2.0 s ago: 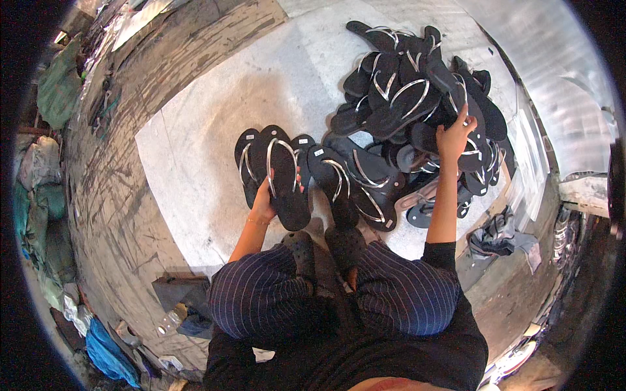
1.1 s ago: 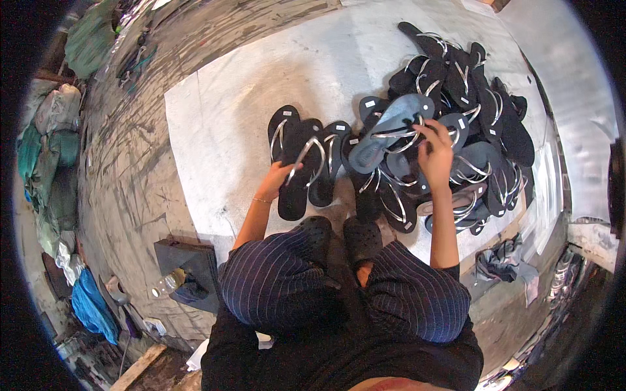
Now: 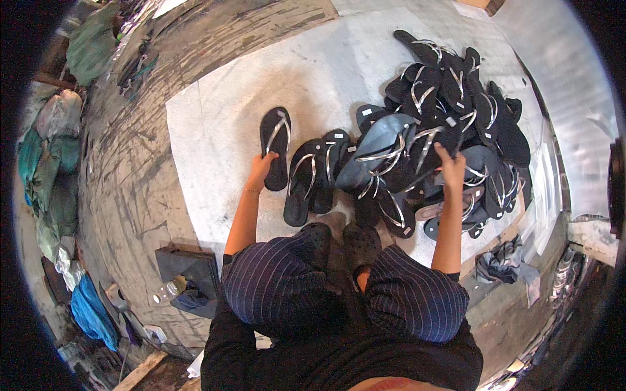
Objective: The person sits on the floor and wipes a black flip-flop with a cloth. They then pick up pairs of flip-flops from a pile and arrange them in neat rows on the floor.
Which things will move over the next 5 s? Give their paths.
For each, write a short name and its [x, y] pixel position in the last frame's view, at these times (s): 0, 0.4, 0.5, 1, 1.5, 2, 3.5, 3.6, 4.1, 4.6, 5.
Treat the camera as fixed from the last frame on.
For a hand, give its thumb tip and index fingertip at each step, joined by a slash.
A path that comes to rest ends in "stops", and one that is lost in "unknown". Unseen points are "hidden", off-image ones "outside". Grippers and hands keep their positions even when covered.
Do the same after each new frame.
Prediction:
black flip-flop with silver straps: [275, 149] [315, 128] [313, 131] [319, 124] [314, 129] [265, 119] [252, 117] stops
black flip-flop with silver straps: [428, 152] [389, 122] [378, 129] [341, 153] [326, 157] [268, 132] [255, 128] stops
dark flip-flop with silver straps and round sticker: hidden hidden hidden hidden hidden [369, 163] [349, 192] stops
black flip-flop with silver straps: [330, 169] [330, 169] [330, 169] [330, 169] [330, 169] [330, 169] [330, 169] [330, 169] [330, 169] [317, 129] [319, 129]
black flip-flop with silver straps: hidden hidden hidden hidden hidden hidden [454, 84] [450, 74] [336, 183] [343, 172] [385, 108]
left hand: [279, 155]/[279, 154] [306, 128]/[326, 126] [301, 123]/[329, 123] [317, 137]/[336, 136] [324, 150]/[325, 138] [267, 131]/[266, 119] [294, 167]/[285, 158] [297, 168]/[290, 162] [293, 178]/[279, 169] [305, 157]/[318, 154] [308, 123]/[335, 125]
right hand: [439, 146]/[440, 148] [398, 133]/[403, 129] [379, 142]/[385, 132] [343, 159]/[348, 133] [334, 159]/[340, 134] [399, 142]/[402, 130] [460, 112]/[460, 106] [467, 115]/[467, 107] [330, 148]/[328, 153] [342, 136]/[331, 140] [415, 117]/[419, 109]

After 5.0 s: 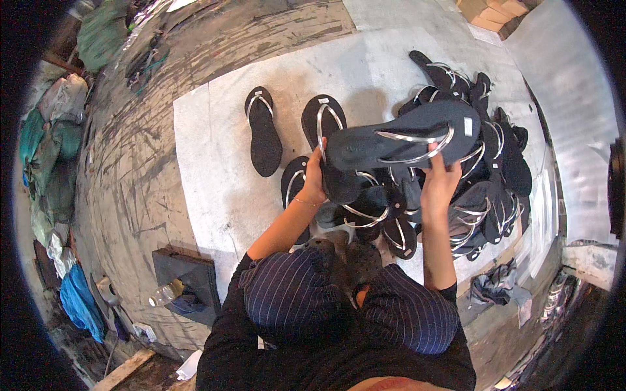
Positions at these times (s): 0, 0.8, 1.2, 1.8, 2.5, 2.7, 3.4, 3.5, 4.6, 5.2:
black flip-flop with silver straps and round sticker: [295, 195] [295, 195] [295, 195] [295, 195] [295, 195] [295, 195] [299, 192] [302, 189] stops
black flip-flop with silver straps: [262, 127] [262, 127] [262, 127] [261, 128] [248, 115] stops
black flip-flop with silver straps: [265, 138] [265, 138] [265, 138] [266, 142] [250, 130] [251, 125] stops
dark flip-flop with silver straps and round sticker: [364, 207] [364, 207] [364, 207] [364, 207] [364, 207] [364, 207] [364, 207] [364, 207] [316, 172] [322, 187]
black flip-flop with silver straps: [330, 147] [330, 138] [308, 121] [293, 109] [275, 95] stops
black flip-flop with silver straps: [403, 137] [345, 162] [320, 139] [299, 123] [279, 108] stops
black flip-flop with silver straps: hidden hidden hidden hidden [431, 129] [431, 129] [421, 132] [411, 144] [426, 144] [426, 144]
left hand: [321, 140]/[347, 144] [338, 145]/[341, 141] [316, 129]/[316, 124] [268, 125]/[244, 117] [251, 111]/[240, 107] [248, 114]/[229, 106] [308, 213]/[281, 190] [310, 207]/[283, 183] [323, 192]/[301, 182] [324, 209]/[323, 188]
right hand: [430, 146]/[434, 138] [351, 163]/[354, 145] [330, 139]/[332, 125] [294, 116]/[299, 116] [284, 109]/[299, 91] [337, 119]/[348, 99] [434, 148]/[435, 139] [445, 154]/[444, 144] [383, 212]/[382, 203] [414, 215]/[413, 216]

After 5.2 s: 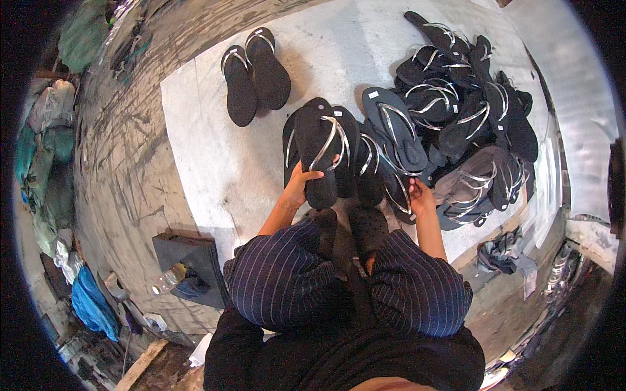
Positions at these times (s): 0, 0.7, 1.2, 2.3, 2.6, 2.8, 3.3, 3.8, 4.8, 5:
dark flip-flop with silver straps and round sticker: [317, 152] [321, 144] [311, 130] [291, 49] stops
black flip-flop with silver straps: [396, 186] [411, 156] [328, 157] [300, 64] [295, 65] [296, 62] stops
black flip-flop with silver straps: [434, 34] [434, 34] [434, 34] [434, 34] [434, 34] [434, 34] [434, 37] [402, 46] [300, 119] [306, 113]
dark grey flip-flop with silver straps: [395, 130] [395, 130] [395, 130] [395, 130] [395, 130] [395, 130] [395, 130] [395, 130] [380, 78] [354, 86]
left hand: [321, 175]/[319, 154] [313, 128]/[340, 133] [289, 120]/[332, 116] [302, 85]/[278, 66] [294, 147]/[272, 132] [308, 168]/[281, 150] [305, 171]/[281, 148] [301, 137]/[294, 126] [283, 106]/[308, 107] [282, 96]/[312, 95]
right hand: [415, 179]/[415, 180] [439, 168]/[454, 149] [340, 167]/[341, 142] [303, 62]/[312, 63] [289, 58]/[298, 61] [289, 56]/[303, 50] [449, 43]/[462, 44] [430, 53]/[432, 50] [401, 64]/[399, 64] [365, 98]/[372, 87]

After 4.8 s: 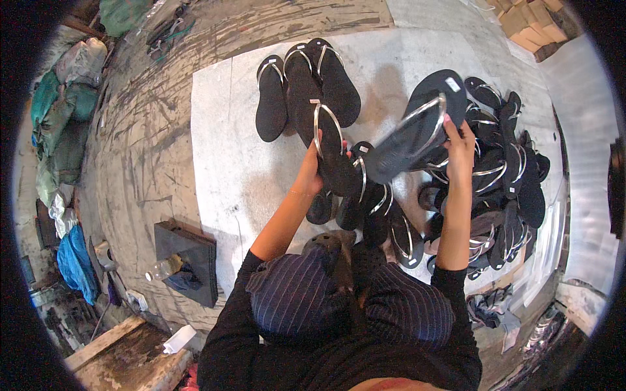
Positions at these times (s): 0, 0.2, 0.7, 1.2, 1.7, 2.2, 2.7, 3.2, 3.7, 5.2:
black flip-flop with silver straps: [446, 155] [446, 155] [446, 155] [446, 155] [446, 155] [446, 155] [446, 155] [446, 155] [431, 152] [350, 182]
black flip-flop with silver straps: [331, 147] [337, 143] [326, 127] [311, 102] [296, 75] [298, 71] [302, 69] [306, 72] stops
dark grey flip-flop with silver straps: [418, 127] [390, 130] [346, 148] [322, 120] [298, 87] [300, 84] [305, 81] [309, 86] stops
black flip-flop with silver straps: [354, 191] [354, 191] [354, 191] [354, 191] [354, 191] [354, 191] [354, 191] [354, 191] [354, 191] [337, 155]
left hand: [318, 130]/[341, 136] [319, 122]/[348, 126] [330, 128]/[344, 128] [318, 112]/[313, 100] [302, 84]/[293, 75] [298, 81]/[288, 76] [299, 81]/[279, 73] [297, 78]/[275, 72] [331, 124]/[317, 106] [324, 142]/[355, 149]
right hand: [441, 119]/[438, 116] [400, 144]/[409, 135] [355, 153]/[366, 130] [343, 120]/[345, 111] [322, 83]/[340, 49] [330, 80]/[349, 48] [324, 79]/[342, 54] [392, 151]/[402, 130] [443, 154]/[442, 145] [362, 199]/[357, 180]

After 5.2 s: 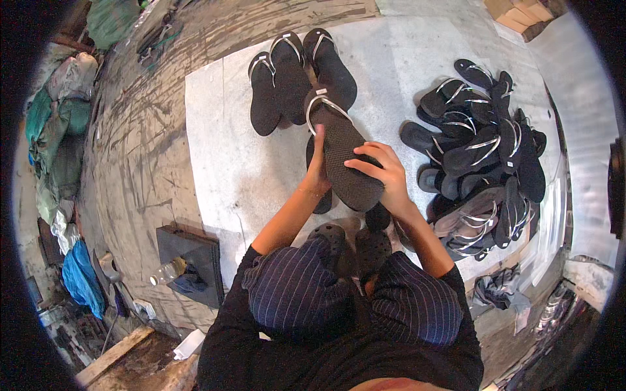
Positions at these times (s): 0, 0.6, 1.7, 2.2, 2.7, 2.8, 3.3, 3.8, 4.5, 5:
black flip-flop with silver straps: [347, 161] [326, 146] [260, 92] [261, 94] [259, 86] stops
black flip-flop with silver straps: [333, 137] [316, 121] [259, 79] [259, 81] [257, 75] stops
black flip-flop with silver straps: [407, 215] [407, 215] [407, 215] [407, 215] [407, 215] [409, 214] [430, 228] [355, 178] [340, 166] [343, 170]
dark grey flip-flop with silver straps: hidden hidden hidden hidden [470, 206] [470, 206] [470, 206] [470, 206] [418, 177] [408, 163]
brownish-black flip-flop with silver straps: hidden hidden hidden hidden hidden hidden hidden hidden [472, 224] [458, 217]
left hand: [318, 126]/[350, 131] [314, 132]/[319, 125] [256, 79]/[256, 79] [256, 77]/[253, 77] [327, 160]/[325, 144] [341, 172]/[344, 155] [351, 171]/[353, 158] [349, 193]/[357, 193] [336, 173]/[341, 168] [336, 175]/[346, 170]
right hand: [362, 178]/[354, 159] [362, 155]/[358, 146] [284, 88]/[306, 56] [362, 101]/[366, 87] [392, 229]/[398, 208] [394, 227]/[399, 203] [422, 230]/[425, 212] [399, 203]/[386, 191] [437, 200]/[446, 193] [474, 225]/[484, 224]

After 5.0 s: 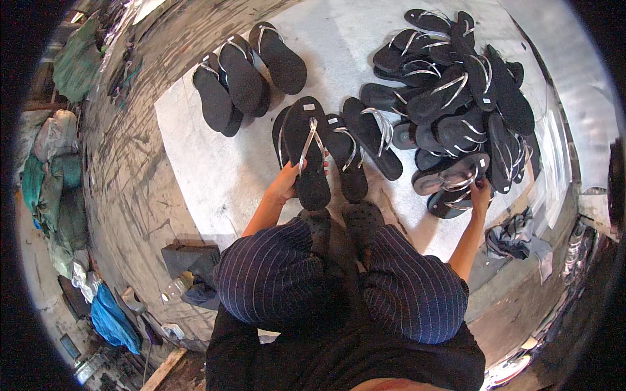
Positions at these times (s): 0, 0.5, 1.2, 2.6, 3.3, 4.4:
black flip-flop with silver straps: [308, 152] [302, 156] [309, 145] [285, 137] [288, 115] [307, 86]
black flip-flop with silver straps: [346, 156] [346, 156] [346, 156] [324, 136] [314, 129] [324, 110]
brownish-black flip-flop with silver straps: [451, 174] [394, 148] [351, 170] stops
black flip-flop with silver straps: [439, 96] [439, 96] [427, 90] [421, 82] stops
left hand: [304, 159]/[318, 153] [300, 157]/[312, 152] [303, 149]/[309, 148] [280, 126]/[296, 119] [263, 102]/[296, 96] [311, 93]/[308, 84]
right hand: [470, 179]/[481, 175] [401, 146]/[406, 137] [426, 107]/[434, 100] [321, 126]/[331, 94] [328, 138]/[317, 118] [337, 90]/[335, 88]

